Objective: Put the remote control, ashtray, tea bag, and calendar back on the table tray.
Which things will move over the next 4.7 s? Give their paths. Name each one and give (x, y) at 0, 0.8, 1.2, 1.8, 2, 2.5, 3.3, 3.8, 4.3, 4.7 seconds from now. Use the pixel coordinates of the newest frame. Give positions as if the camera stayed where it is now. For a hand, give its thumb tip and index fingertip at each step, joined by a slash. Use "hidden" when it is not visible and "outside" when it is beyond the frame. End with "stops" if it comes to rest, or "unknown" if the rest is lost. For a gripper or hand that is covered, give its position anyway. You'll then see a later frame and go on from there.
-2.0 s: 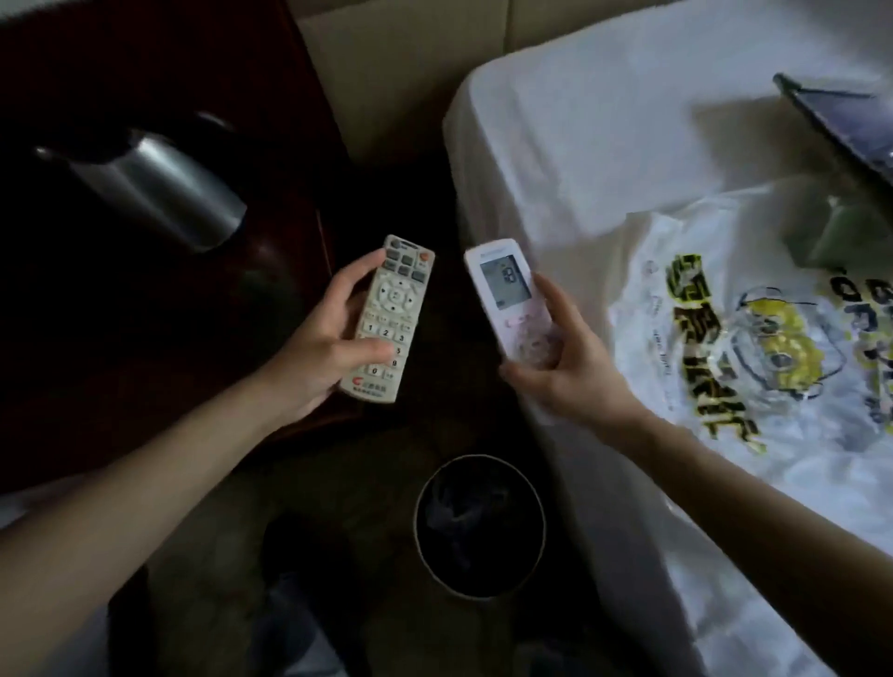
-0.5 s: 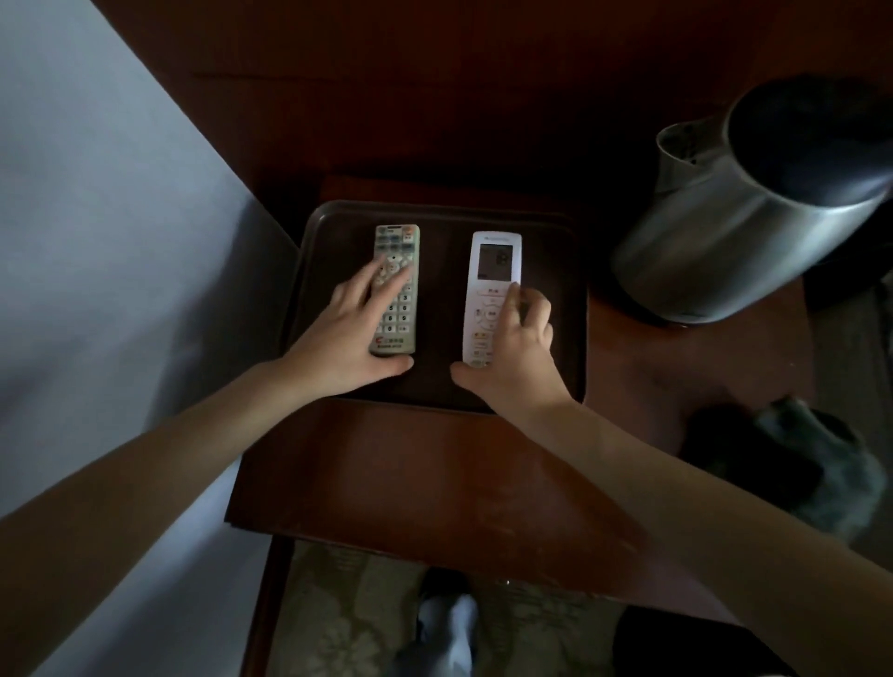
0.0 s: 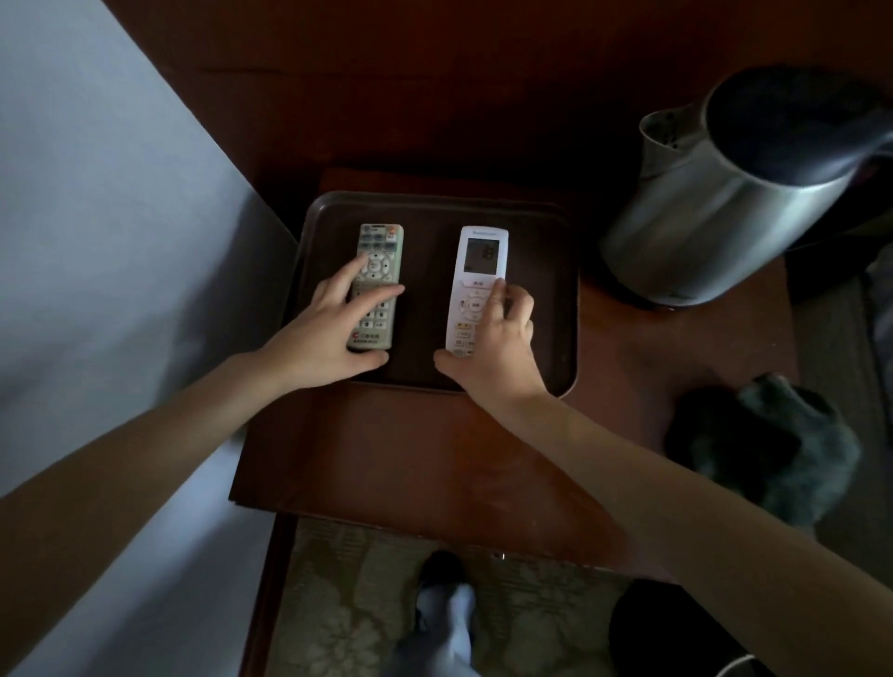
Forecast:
clear holder of green tea bags: outside outside outside outside outside outside outside outside outside (763, 562)
left hand: (385, 356)/(404, 285) (850, 657)/(851, 596) outside outside outside outside outside outside outside (735, 550)/(719, 589)
right hand: (436, 349)/(501, 271) outside outside outside outside outside outside outside outside outside

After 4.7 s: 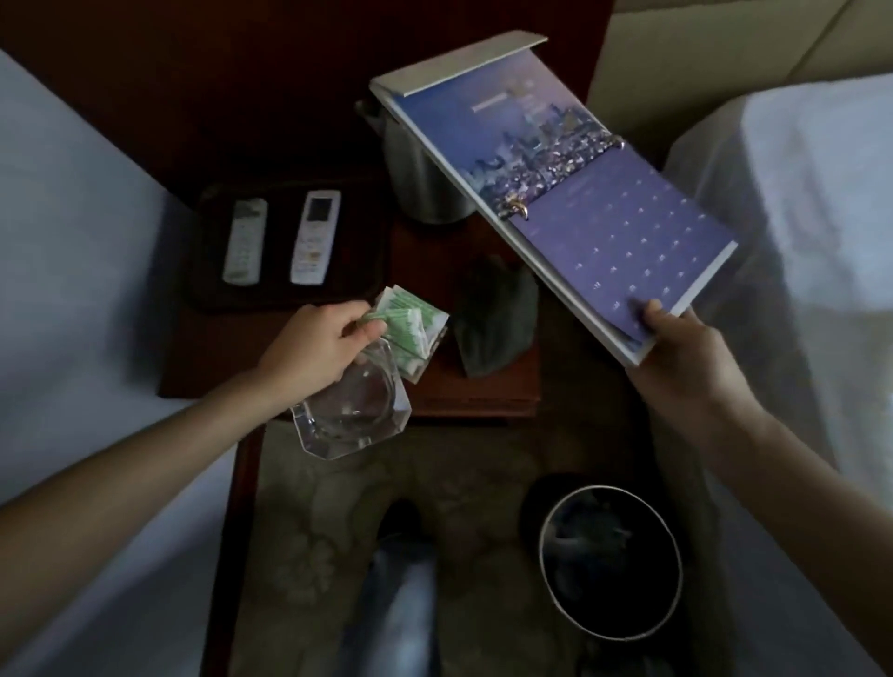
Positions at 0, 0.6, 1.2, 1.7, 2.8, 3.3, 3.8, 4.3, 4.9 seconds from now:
clear glass ashtray: (352, 399) (322, 372) (255, 373) (224, 380) stops
clear holder of green tea bags: (410, 331) (366, 323) (357, 329) (357, 329) (321, 351) (288, 391) stops
purple desk calendar: (565, 184) (464, 214) (394, 245) (391, 252) (384, 298) (332, 277) (313, 211) (388, 251) (406, 275)
left hand: (384, 320)/(378, 342) (343, 313)/(337, 327) (291, 327)/(286, 327) (271, 374)/(278, 326) (322, 353)/(327, 340) (253, 360)/(274, 341) (235, 305)/(251, 271) (237, 259)/(213, 201) (278, 244)/(297, 236)
right hand: (636, 307)/(636, 275) (521, 326)/(513, 321) (467, 337)/(447, 357) (464, 339)/(449, 352) (470, 387)/(456, 362) (434, 375)/(424, 329) (457, 321)/(492, 260) (439, 311)/(505, 248) (446, 336)/(459, 326)

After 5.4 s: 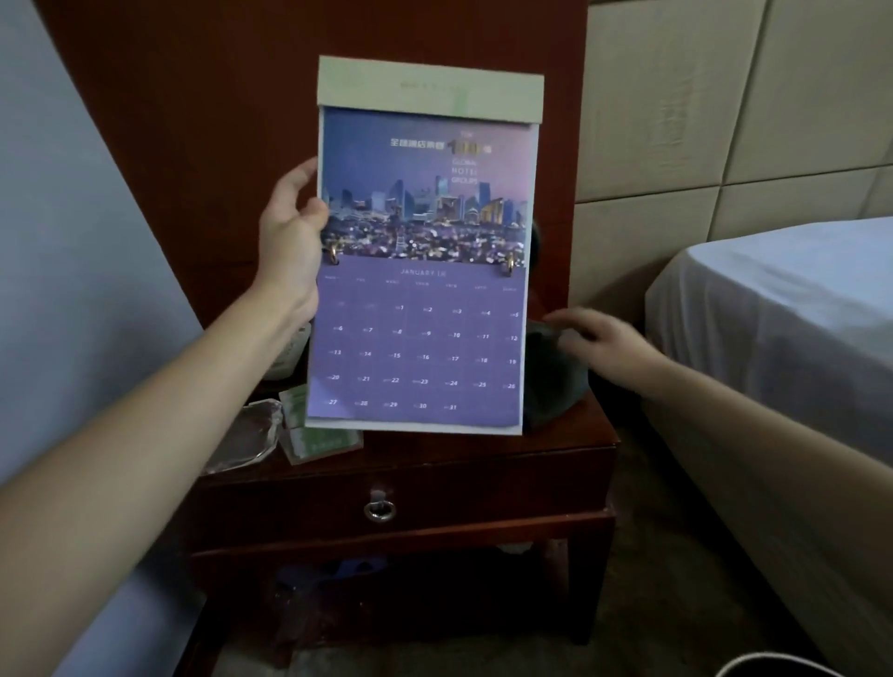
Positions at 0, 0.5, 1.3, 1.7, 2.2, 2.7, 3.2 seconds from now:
clear holder of green tea bags: (315, 429) (315, 429) (315, 429) (315, 429) (315, 429) (323, 420) (352, 434)
purple desk calendar: (421, 257) (403, 190) (483, 282) (480, 296) (481, 295) (481, 304) (481, 304)
dark green cloth: (555, 371) (524, 351) hidden hidden hidden hidden hidden
left hand: (317, 210)/(321, 166) (295, 162)/(294, 116) (383, 248)/(389, 219) (422, 381)/(403, 343) (416, 407)/(415, 356) (310, 411)/(329, 418) (290, 357)/(294, 326)
right hand: (553, 332)/(539, 312) (514, 375)/(517, 335) (564, 331)/(553, 250) (562, 369)/(545, 309) (561, 386)/(552, 341) (432, 404)/(413, 409) (303, 332)/(314, 318)

